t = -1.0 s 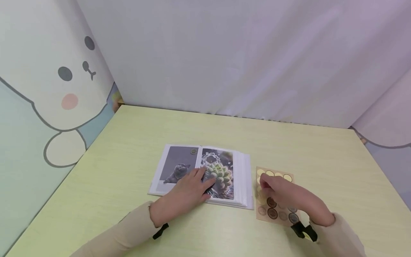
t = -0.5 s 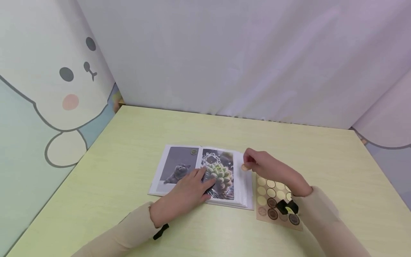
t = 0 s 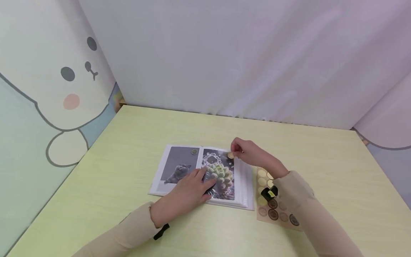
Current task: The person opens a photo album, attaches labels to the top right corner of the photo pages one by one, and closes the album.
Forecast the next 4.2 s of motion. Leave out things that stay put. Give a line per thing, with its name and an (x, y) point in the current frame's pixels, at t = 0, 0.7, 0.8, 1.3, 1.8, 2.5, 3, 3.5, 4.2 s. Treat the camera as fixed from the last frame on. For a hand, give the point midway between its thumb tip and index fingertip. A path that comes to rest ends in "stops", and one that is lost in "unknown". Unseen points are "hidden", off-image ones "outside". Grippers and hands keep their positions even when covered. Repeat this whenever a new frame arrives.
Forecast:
left hand: (214, 191) (214, 191) (214, 191) (214, 191) (214, 191) (214, 191) (214, 190) (213, 191) (205, 188)
right hand: (234, 154) (231, 156) (231, 156) (228, 157) (229, 158) (233, 159) (237, 176) (237, 191) (237, 192)

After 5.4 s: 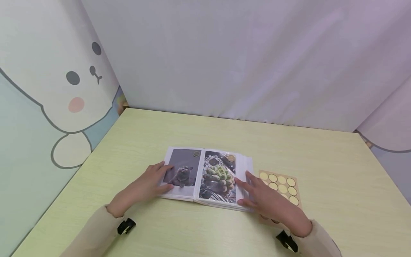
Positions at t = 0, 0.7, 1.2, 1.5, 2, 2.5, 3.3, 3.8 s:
white photo album: (204, 178) (204, 178) (203, 178) (203, 178) (202, 177) (202, 176) (218, 177) (225, 178)
left hand: (171, 178) (174, 159) (175, 154) (174, 152) (171, 147) (161, 142) (198, 185) (211, 202)
right hand: (238, 194) (239, 194) (238, 197) (238, 197) (238, 197) (238, 197) (238, 196) (248, 195)

